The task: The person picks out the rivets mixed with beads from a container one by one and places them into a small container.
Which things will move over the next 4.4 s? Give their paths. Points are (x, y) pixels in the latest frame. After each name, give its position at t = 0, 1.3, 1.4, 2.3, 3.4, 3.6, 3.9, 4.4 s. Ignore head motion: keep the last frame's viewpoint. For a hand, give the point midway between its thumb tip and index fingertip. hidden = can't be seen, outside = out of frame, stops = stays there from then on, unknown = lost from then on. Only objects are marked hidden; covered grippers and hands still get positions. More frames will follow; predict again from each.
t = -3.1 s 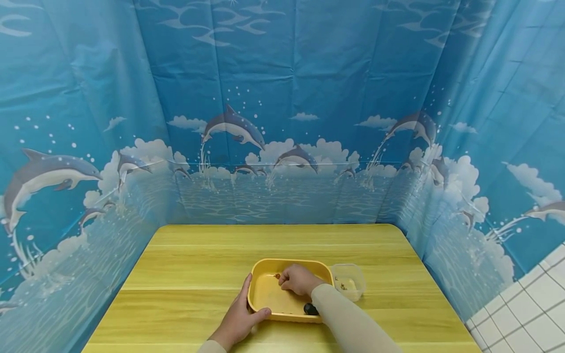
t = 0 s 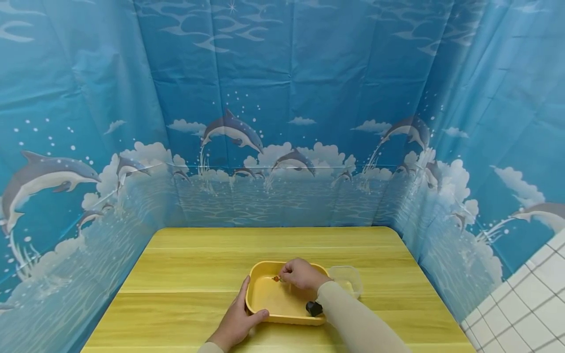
small metal rivet: (280, 276) (294, 261) (296, 260) (311, 254) (331, 256) (334, 257) (337, 260) (340, 263)
right hand: (289, 278) (303, 263) (304, 261) (320, 255) (339, 256) (342, 258) (346, 261) (348, 264)

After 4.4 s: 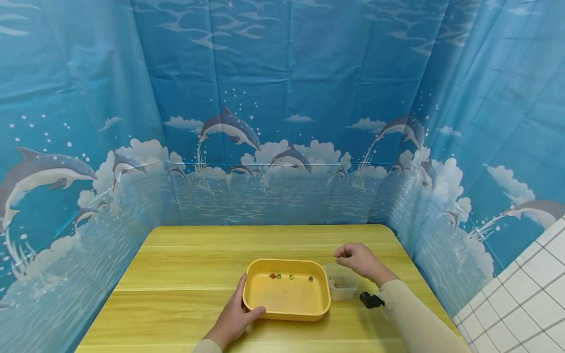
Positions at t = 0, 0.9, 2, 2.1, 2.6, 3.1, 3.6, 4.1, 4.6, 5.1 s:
right hand: (343, 260) (345, 262) (326, 258) (322, 258) (307, 259) (295, 262) (287, 265) (279, 269) (275, 272) (275, 277)

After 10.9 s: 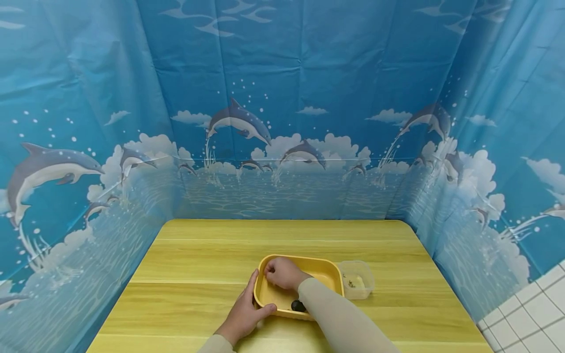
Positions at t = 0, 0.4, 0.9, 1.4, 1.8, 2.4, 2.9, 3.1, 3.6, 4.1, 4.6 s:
small metal rivet: (267, 275) (266, 273) (270, 267) (276, 259) (282, 255) (292, 253) (299, 254) (302, 254) (310, 254) (318, 254) (329, 254)
right hand: (275, 277) (275, 275) (278, 269) (285, 261) (289, 257) (300, 255) (307, 254) (311, 255) (319, 255) (326, 255) (338, 255)

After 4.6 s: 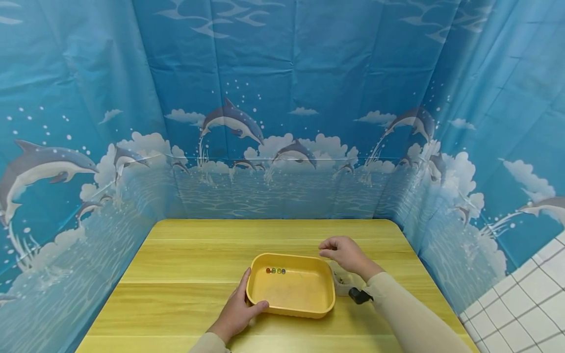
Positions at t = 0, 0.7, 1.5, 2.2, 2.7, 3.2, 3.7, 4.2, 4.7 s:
small metal rivet: (320, 251) (333, 254) (338, 255) (341, 256) (342, 257) hidden hidden hidden hidden
right hand: (328, 252) (342, 255) (347, 256) (349, 258) (351, 258) (352, 258) (339, 255) (317, 254) (310, 252)

